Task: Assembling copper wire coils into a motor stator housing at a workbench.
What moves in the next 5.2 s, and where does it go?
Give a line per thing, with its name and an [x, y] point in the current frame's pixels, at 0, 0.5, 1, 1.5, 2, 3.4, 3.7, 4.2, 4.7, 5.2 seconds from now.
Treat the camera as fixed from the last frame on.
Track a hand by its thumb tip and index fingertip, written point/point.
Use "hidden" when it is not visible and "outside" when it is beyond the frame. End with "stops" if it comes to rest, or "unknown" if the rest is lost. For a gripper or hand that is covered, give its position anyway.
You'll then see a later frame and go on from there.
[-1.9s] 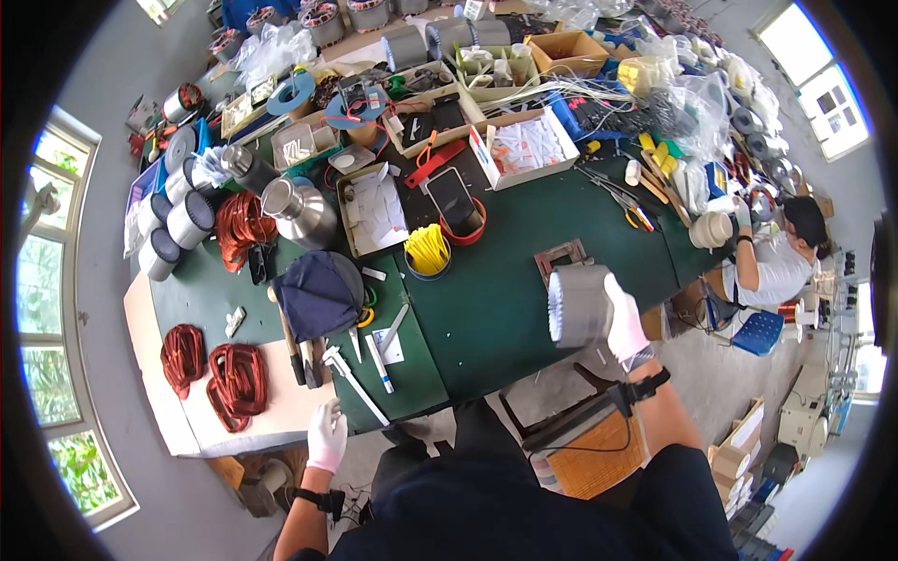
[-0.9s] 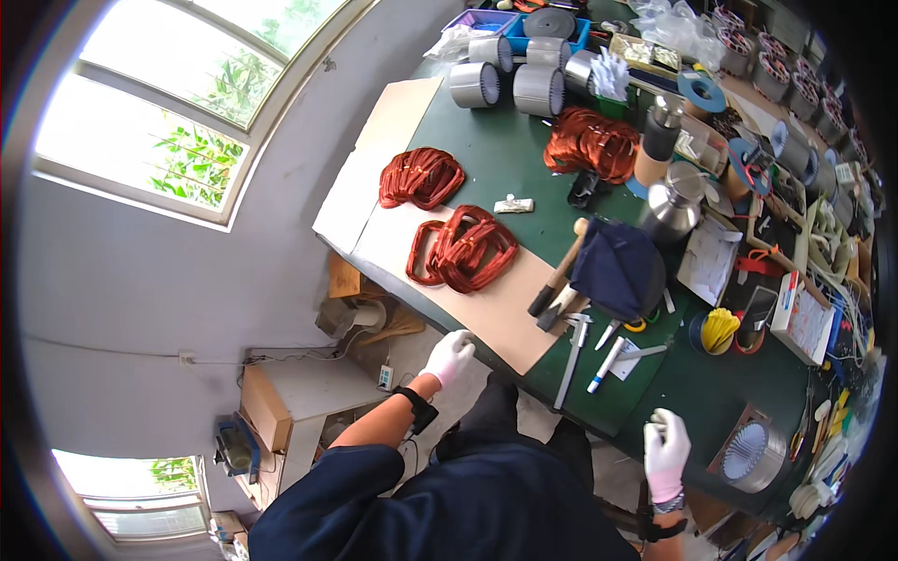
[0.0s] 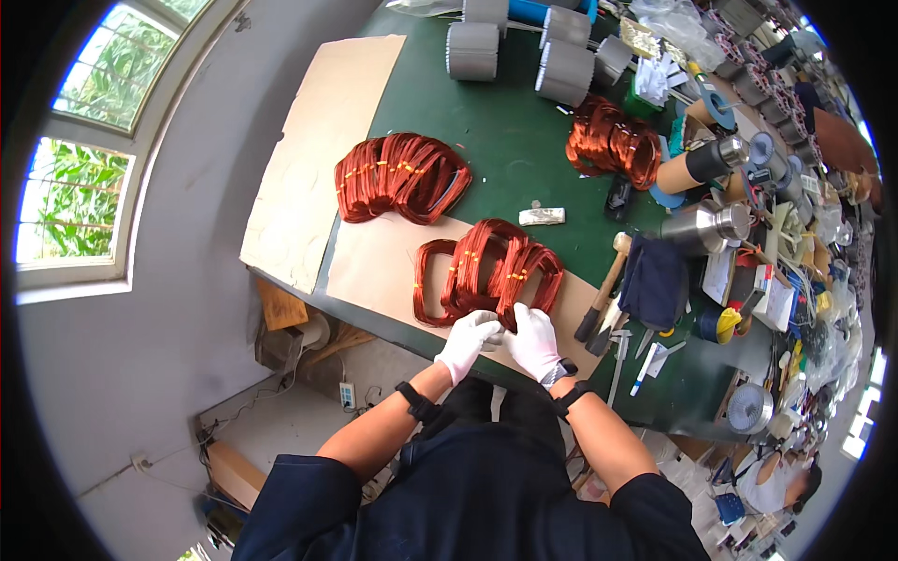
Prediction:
copper wire coil bundle: [530, 280] [562, 287] [665, 363] [776, 464] [752, 417] hidden hidden hidden hidden hidden
copper wire coil bundle: [485, 261] [485, 261] [485, 261] [485, 261] [485, 261] [498, 269] [514, 274] [536, 279] [564, 277] [575, 278]
copper wire coil bundle: [439, 280] [439, 280] [439, 280] [439, 280] [439, 280] [441, 278] [454, 284] [465, 290] [471, 290] [470, 297]
left hand: [496, 321]/[497, 316] [536, 298]/[542, 289] [631, 367]/[633, 353] [633, 358]/[626, 353] [618, 364]/[603, 359] [451, 302]/[450, 286] [453, 304]/[450, 288] [473, 308]/[469, 292] [470, 303]/[463, 290] [476, 307]/[468, 293]
right hand: [507, 329]/[517, 313] [563, 301]/[562, 285] [648, 380]/[650, 363] [760, 466]/[764, 460] [732, 407]/[740, 408] [485, 319]/[491, 303] [500, 314]/[513, 303] [533, 291]/[529, 268] [575, 281]/[565, 257] [599, 281]/[589, 276]

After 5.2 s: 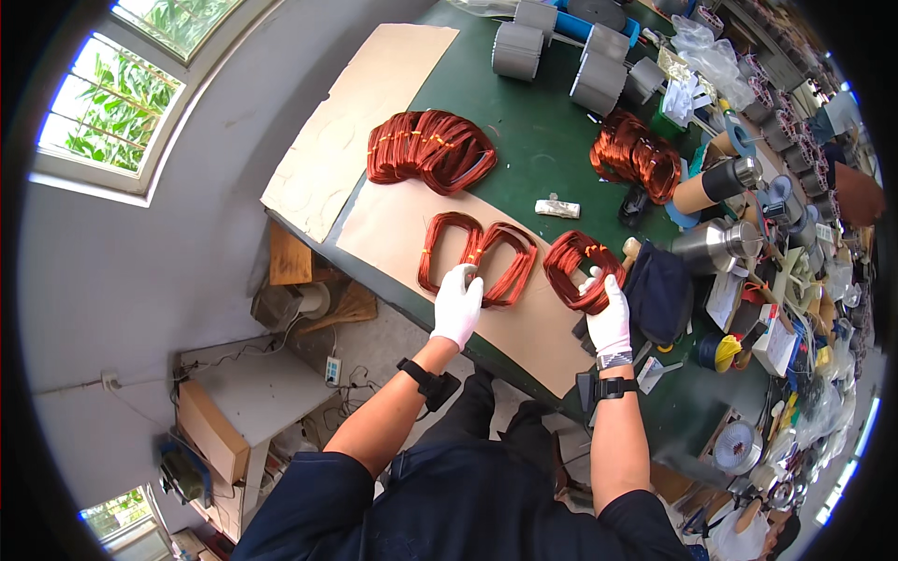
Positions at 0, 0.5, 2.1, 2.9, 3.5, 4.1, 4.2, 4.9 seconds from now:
copper wire coil bundle: [582, 271] [619, 286] [742, 384] stops
copper wire coil bundle: [477, 261] [482, 260] [557, 287] [493, 258] [474, 254] [478, 254] [469, 251] [457, 246]
left hand: [480, 281]/[475, 267] [477, 290]/[470, 273] [596, 362]/[596, 355] [475, 265]/[456, 259] [463, 271]/[458, 263] [443, 247]/[421, 226] [430, 243]/[416, 228] [419, 240]/[409, 225]
right hand: [605, 280]/[596, 273] [639, 299]/[632, 291] [729, 373]/[732, 372] [540, 337]/[543, 319] [523, 344]/[527, 331] [515, 351]/[520, 345] [519, 353]/[523, 347] [525, 357]/[527, 353]

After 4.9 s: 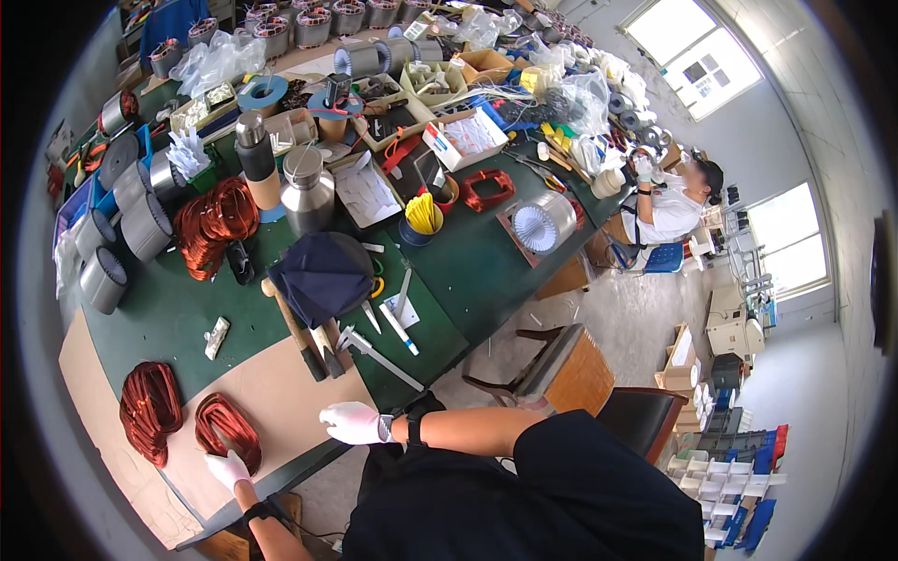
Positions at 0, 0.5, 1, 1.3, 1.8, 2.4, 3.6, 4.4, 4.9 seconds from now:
copper wire coil bundle: [227, 433] [227, 429] [229, 422] [233, 429] [282, 389] [462, 345] [470, 256] [454, 262] [454, 262]
wooden chair with orange seat: [578, 374] [578, 374] [578, 374] [578, 374] [578, 374] [578, 374] [578, 374] [601, 357] [601, 362]
left hand: [223, 450]/[210, 452] [222, 441]/[218, 437] [244, 427]/[234, 420] [244, 417]/[243, 415] [274, 406]/[277, 384] [436, 346]/[433, 322] [457, 277]/[449, 253] [477, 314]/[474, 316] [463, 326]/[455, 323]
right hand: [330, 429]/[329, 423] [336, 427]/[334, 421] [320, 431]/[306, 413] [303, 453]/[266, 409] [326, 370]/[308, 348] [470, 345]/[458, 322] [554, 308]/[548, 303] [580, 306]/[578, 306] [574, 312]/[574, 315]

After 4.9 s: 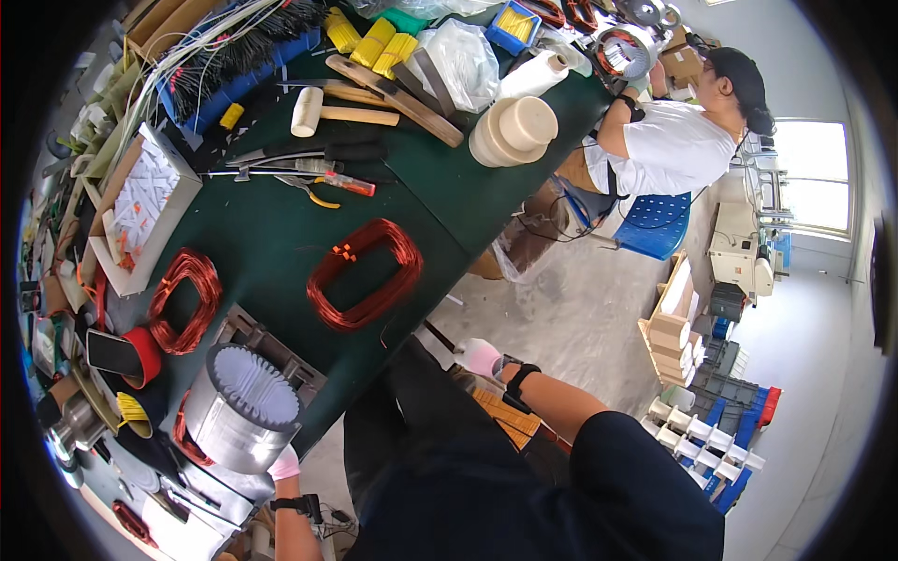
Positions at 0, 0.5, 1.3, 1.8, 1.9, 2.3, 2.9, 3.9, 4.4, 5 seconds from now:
wooden chair with orange seat: [505, 414] [502, 414] [514, 414] hidden hidden hidden hidden [496, 375] stops
right hand: [455, 357]/[458, 357] [453, 368]/[461, 363] [473, 362]/[472, 357] [479, 331]/[476, 327] [479, 321]/[475, 317] [472, 290]/[465, 285] [444, 322]/[422, 314] [427, 308]/[433, 290] [522, 267]/[528, 256] [585, 220]/[585, 219]

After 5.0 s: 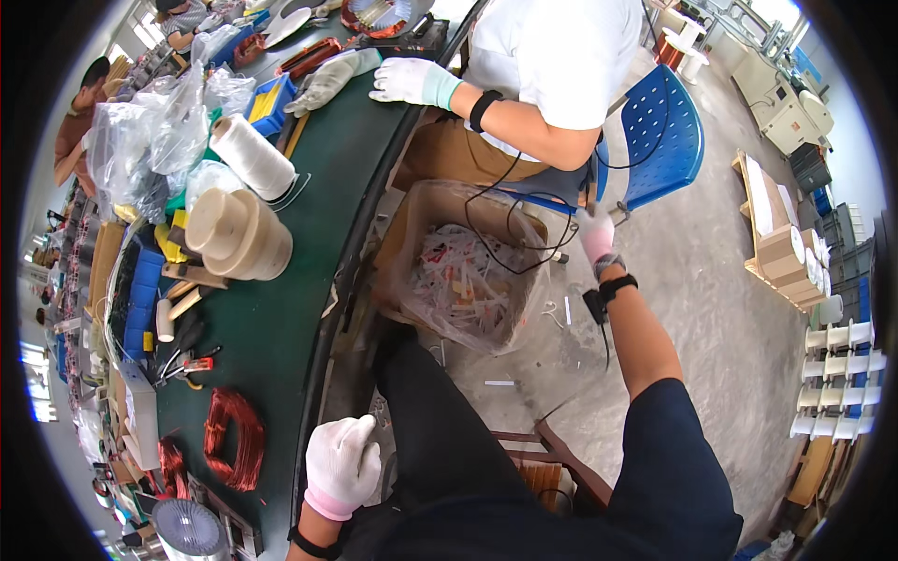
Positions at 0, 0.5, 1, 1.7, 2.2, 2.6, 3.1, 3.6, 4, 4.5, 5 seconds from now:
left hand: [365, 448]/[372, 421] [414, 374]/[427, 340] [411, 345]/[418, 309] [336, 306]/[321, 274] [338, 300]/[322, 272] [371, 284]/[348, 264] [344, 493]/[328, 470] outside outside outside outside
right hand: [580, 209]/[584, 206] [586, 184]/[594, 186] [582, 176]/[577, 184] [570, 136]/[572, 132] [555, 156]/[558, 150] [532, 243]/[529, 239] [308, 436]/[279, 419] [281, 489]/[279, 489] [295, 463]/[284, 458] [291, 470]/[275, 464] [277, 487]/[262, 481]

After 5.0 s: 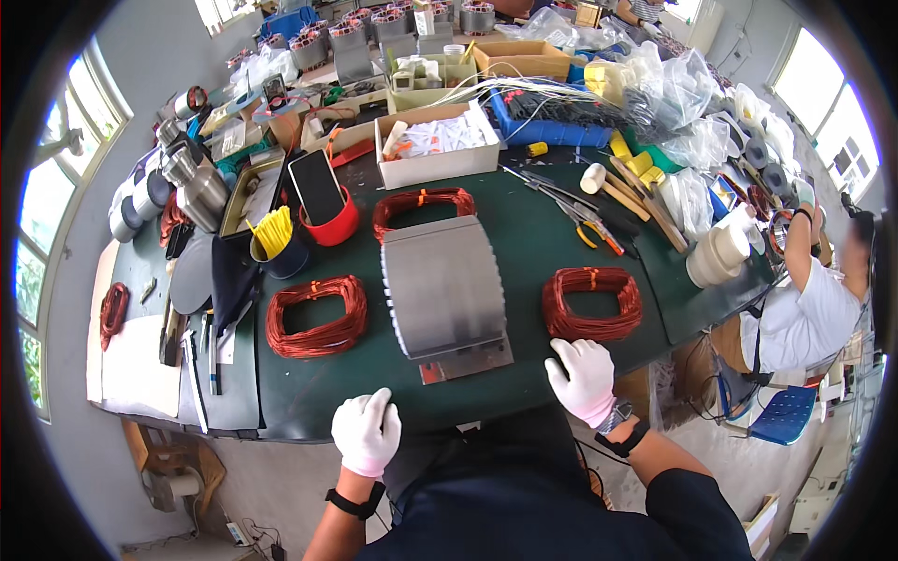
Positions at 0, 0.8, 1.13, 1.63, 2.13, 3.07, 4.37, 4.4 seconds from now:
copper wire coil bundle: [592, 303] [587, 298] [575, 302] [563, 309] [575, 312] [600, 332] [588, 326] [597, 326]
left hand: [386, 406]/[387, 394] [481, 378]/[467, 344] [481, 393]/[470, 363] [508, 413]/[525, 390] [548, 403]/[564, 372] [584, 348]/[591, 364] [571, 354]/[573, 357] [584, 350]/[586, 356]
right hand: [551, 360]/[556, 344] [593, 334]/[584, 311] [580, 339]/[572, 319] [569, 290]/[573, 278] [607, 278]/[597, 265] [609, 346]/[602, 330] [664, 330]/[657, 312] [672, 330]/[668, 314]

